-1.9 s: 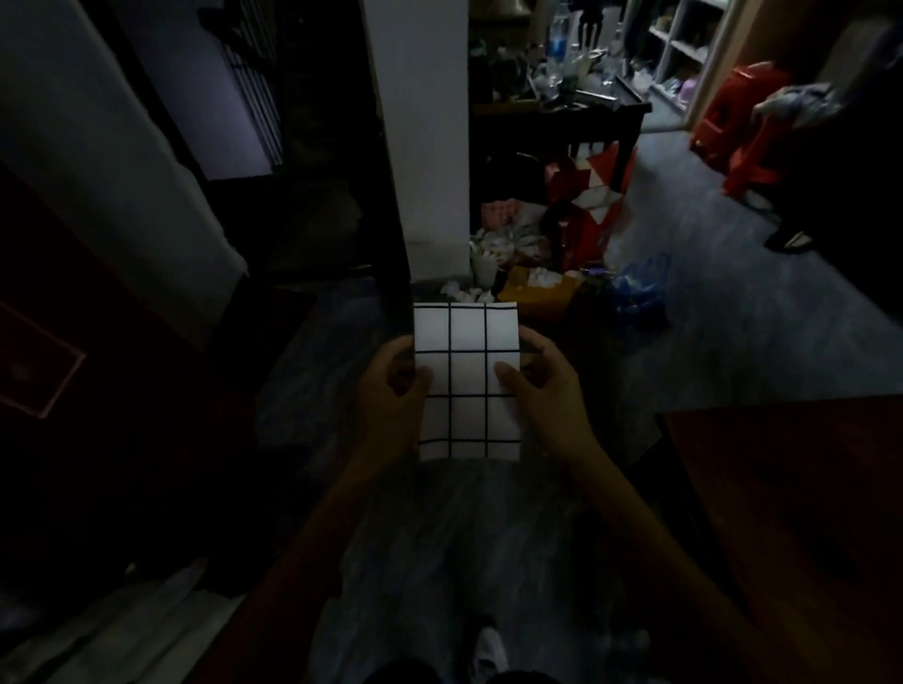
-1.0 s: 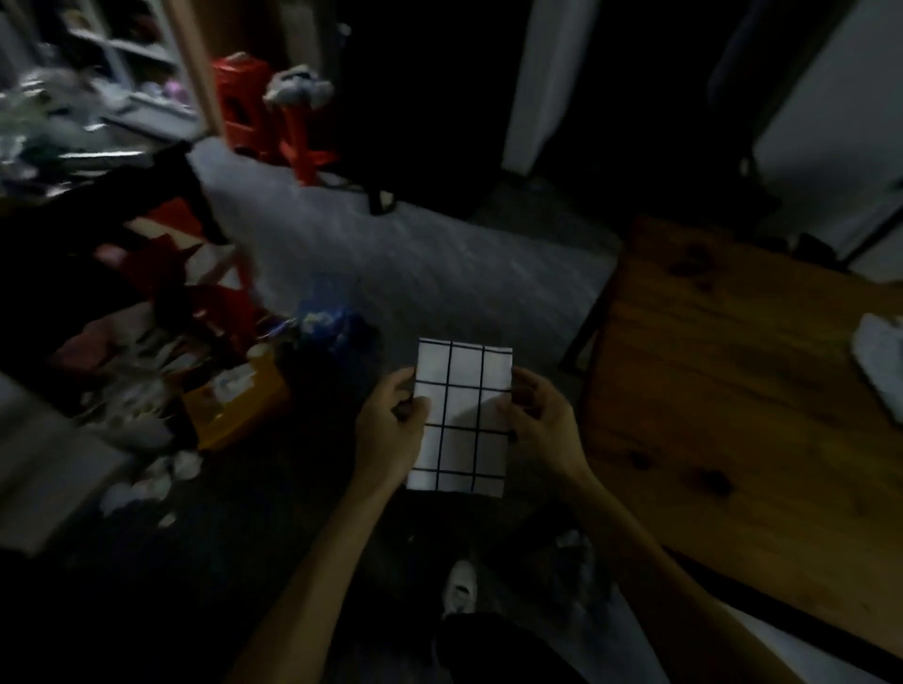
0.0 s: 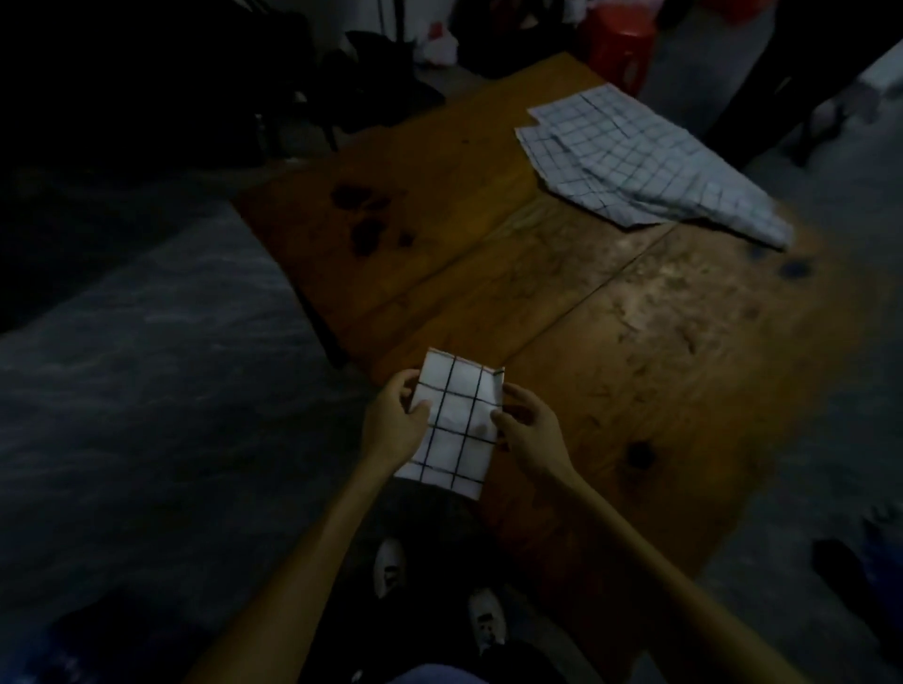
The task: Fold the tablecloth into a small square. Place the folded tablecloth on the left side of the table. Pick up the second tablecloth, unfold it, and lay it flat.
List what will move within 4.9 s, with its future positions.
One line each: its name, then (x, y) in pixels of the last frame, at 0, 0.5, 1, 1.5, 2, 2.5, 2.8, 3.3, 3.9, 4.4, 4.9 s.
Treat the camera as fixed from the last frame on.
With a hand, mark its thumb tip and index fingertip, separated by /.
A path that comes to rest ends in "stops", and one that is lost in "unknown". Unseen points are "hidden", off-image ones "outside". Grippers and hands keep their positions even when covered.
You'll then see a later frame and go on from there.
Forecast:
white grid-patterned tablecloth: (454, 423) (447, 367) stops
white grid-patterned tablecloth: (674, 175) (674, 175) (674, 175) (674, 175) (674, 175) (674, 175) (674, 175) (674, 175) (674, 175) (674, 175) (695, 197)
left hand: (428, 396)/(424, 369) (432, 350)/(425, 323) (661, 400)/(633, 367) outside outside outside outside outside (822, 104)/(798, 105) (813, 116)/(800, 120) (776, 177)/(761, 192)
right hand: (494, 407)/(502, 379) (505, 376)/(527, 353) (746, 427)/(744, 392) outside outside outside outside outside (869, 52)/(845, 45) (814, 75)/(794, 78) (784, 147)/(765, 156)

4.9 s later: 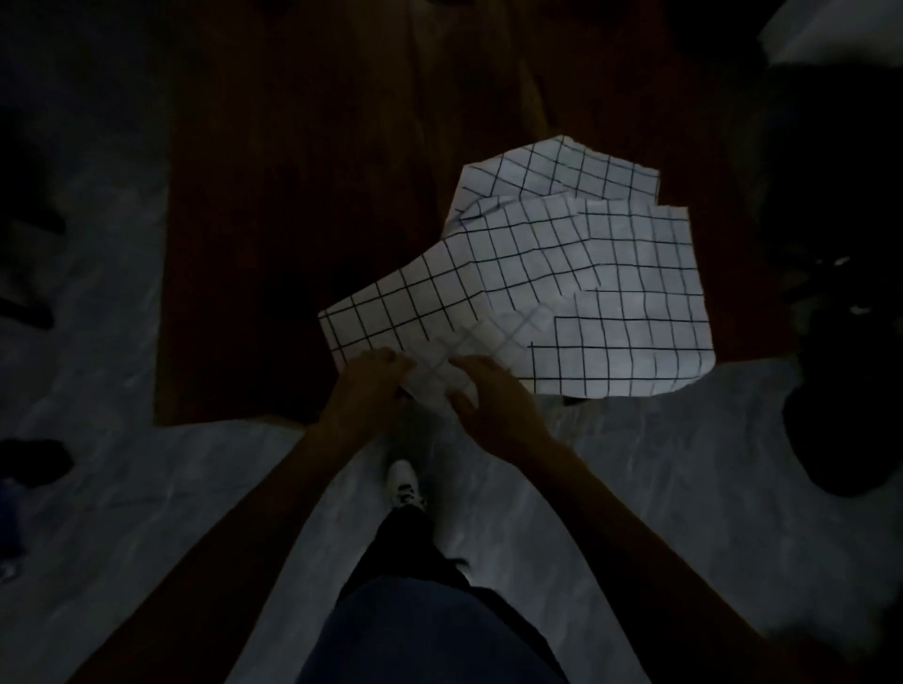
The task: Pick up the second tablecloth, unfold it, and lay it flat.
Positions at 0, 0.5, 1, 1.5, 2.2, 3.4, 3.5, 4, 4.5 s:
white grid-patterned tablecloth: (459, 296) (468, 291) (517, 275) (593, 232) (671, 23) (715, 68) (683, 107) (616, 227) (593, 245)
left hand: (414, 396)/(408, 362) (412, 395)/(402, 402) (518, 326)/(502, 318) (648, 218)/(624, 227) outside (711, 101)/(695, 96) (672, 170)/(666, 161) (588, 288)/(581, 278) (564, 207)/(560, 200)
right hand: (445, 387)/(449, 350) (440, 367)/(442, 335) (537, 317)/(528, 312) (710, 214)/(696, 201) outside outside (879, 147)/(862, 124) (754, 279)/(750, 273) (733, 199)/(721, 194)

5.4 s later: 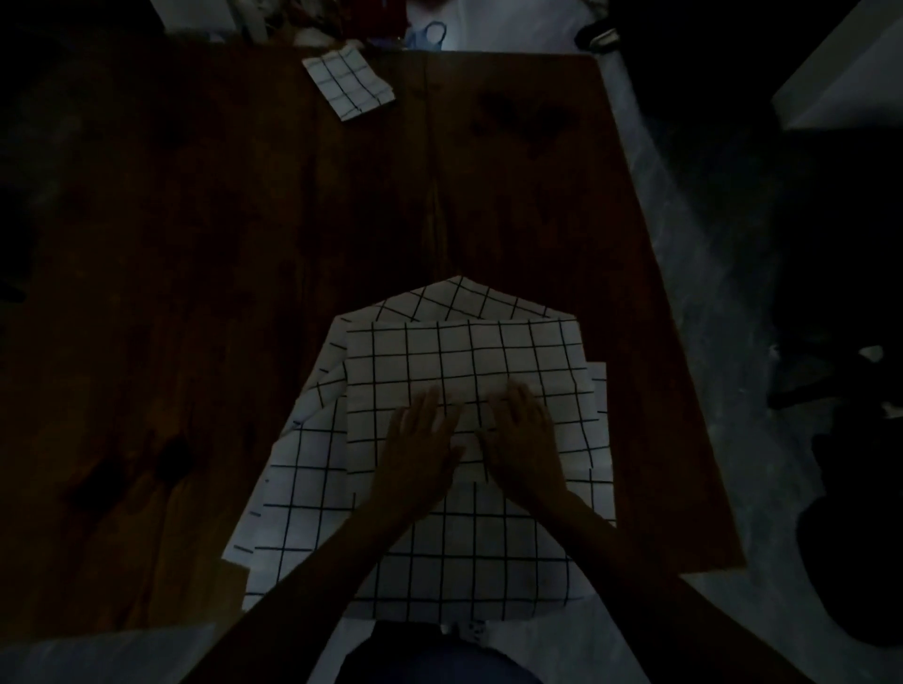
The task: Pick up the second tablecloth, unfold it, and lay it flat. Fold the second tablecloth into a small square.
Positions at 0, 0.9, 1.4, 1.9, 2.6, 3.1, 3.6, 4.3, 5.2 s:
white grid-patterned tablecloth: (468, 398) (475, 411) (475, 407) (475, 413) (476, 410) (477, 413) (481, 411) (526, 391) (683, 537)
left hand: (461, 443)/(454, 401) (460, 462)/(447, 418) (466, 447)/(453, 404) (452, 443)/(437, 398) (459, 456)/(452, 410) (468, 498)/(468, 456) (472, 474)/(466, 465) (498, 435)/(491, 428) (658, 381)/(647, 311)
right hand: (482, 430)/(494, 396) (496, 449)/(510, 406) (462, 433)/(471, 398) (503, 443)/(514, 406) (483, 453)/(498, 409) (503, 473)/(511, 433) (497, 487)/(498, 472) (547, 378)/(545, 375) (677, 387)/(746, 449)

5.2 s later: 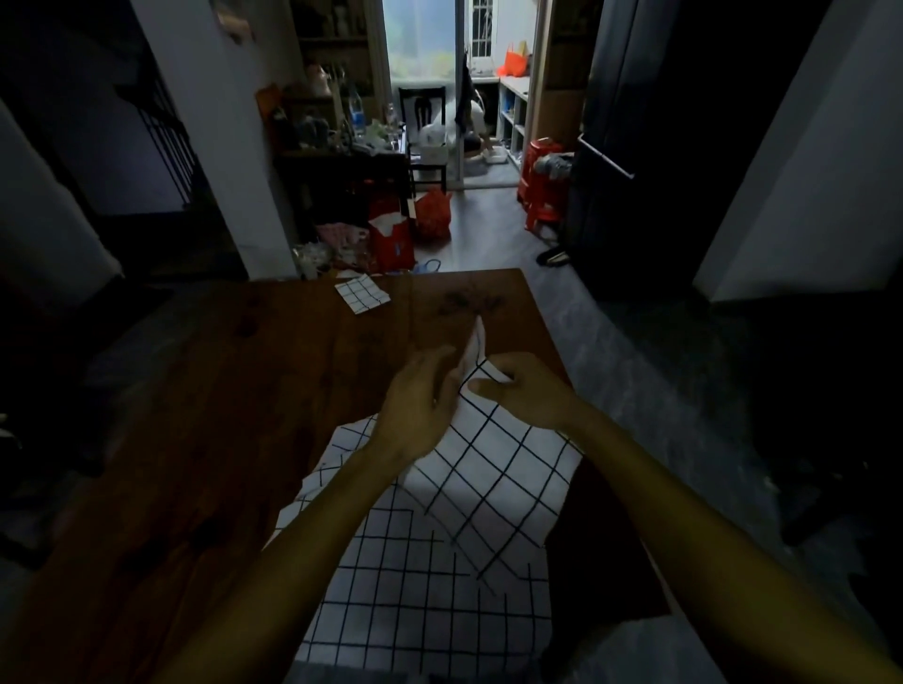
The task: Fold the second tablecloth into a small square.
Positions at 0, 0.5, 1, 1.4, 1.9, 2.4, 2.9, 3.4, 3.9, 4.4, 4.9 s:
white grid-patterned tablecloth: (491, 458) (479, 436) (481, 414) (482, 392) (450, 401) (452, 379) (454, 384) (461, 392) (466, 407) (473, 391) (501, 367)
left hand: (455, 371)/(456, 350) (471, 386)/(470, 398) (445, 395)/(444, 420) (421, 415)/(424, 421) (419, 350)/(421, 361) (408, 330)/(413, 347) (410, 330)/(399, 359) (407, 336)/(394, 367) (462, 353)/(467, 345) (445, 364)/(451, 354) (423, 399)/(431, 403)
right hand: (473, 380)/(488, 391) (467, 363)/(472, 346) (470, 335)/(472, 344) (489, 302)/(490, 315) (479, 350)/(491, 352) (508, 331)/(504, 328) (518, 330)/(507, 331) (529, 332)/(518, 321) (470, 329)/(460, 339) (498, 312)/(493, 307) (535, 289)/(529, 272)

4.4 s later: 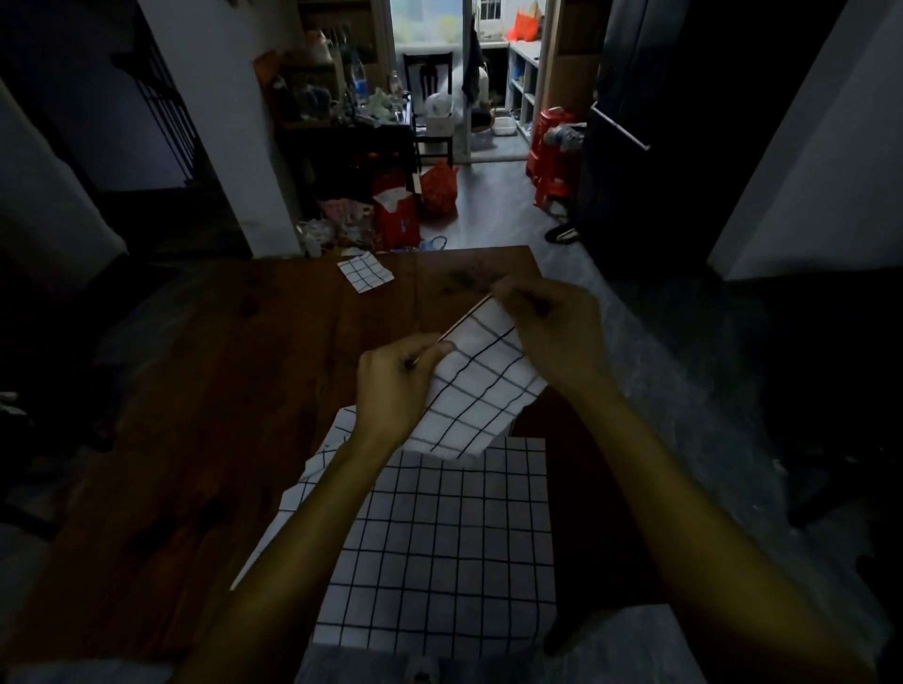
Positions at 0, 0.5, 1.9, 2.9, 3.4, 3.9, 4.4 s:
white grid-patterned tablecloth: (477, 378) (506, 352) (471, 397) (452, 373) (460, 383) (490, 379) (481, 396)
left hand: (447, 349)/(453, 338) (425, 384)/(433, 389) (448, 334)/(470, 345) (406, 298)/(412, 307) (442, 315)/(449, 322) (445, 353)/(439, 347) (444, 355)/(440, 337)
right hand: (504, 293)/(499, 288) (544, 269)/(539, 250) (477, 342)/(470, 341) (485, 343)/(484, 357) (518, 366)/(514, 360) (532, 345)/(517, 336) (529, 345)/(515, 332)

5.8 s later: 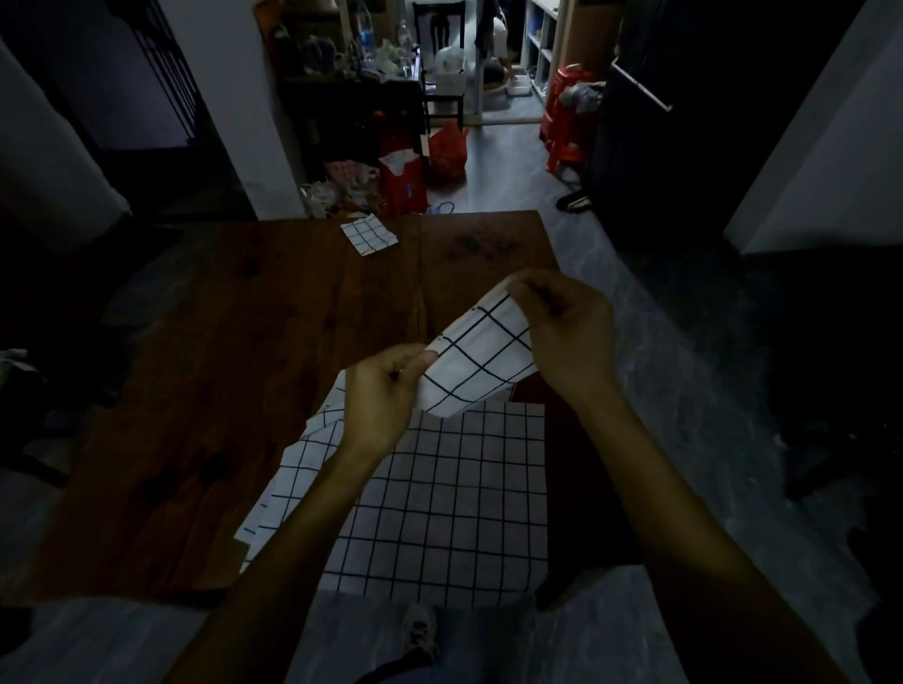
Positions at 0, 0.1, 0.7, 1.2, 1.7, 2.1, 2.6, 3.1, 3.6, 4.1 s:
white grid-patterned tablecloth: (477, 353) (479, 350) (464, 389) (442, 426) (290, 508) outside outside outside outside outside
left hand: (428, 353)/(439, 345) (427, 351)/(440, 348) (459, 321)/(462, 335) (393, 369)/(408, 388) (204, 463)/(229, 466) outside outside outside outside outside
right hand: (516, 285)/(511, 274) (520, 282)/(517, 269) (489, 302)/(483, 291) (484, 341)/(472, 359) (339, 412)/(333, 439) outside outside outside outside outside

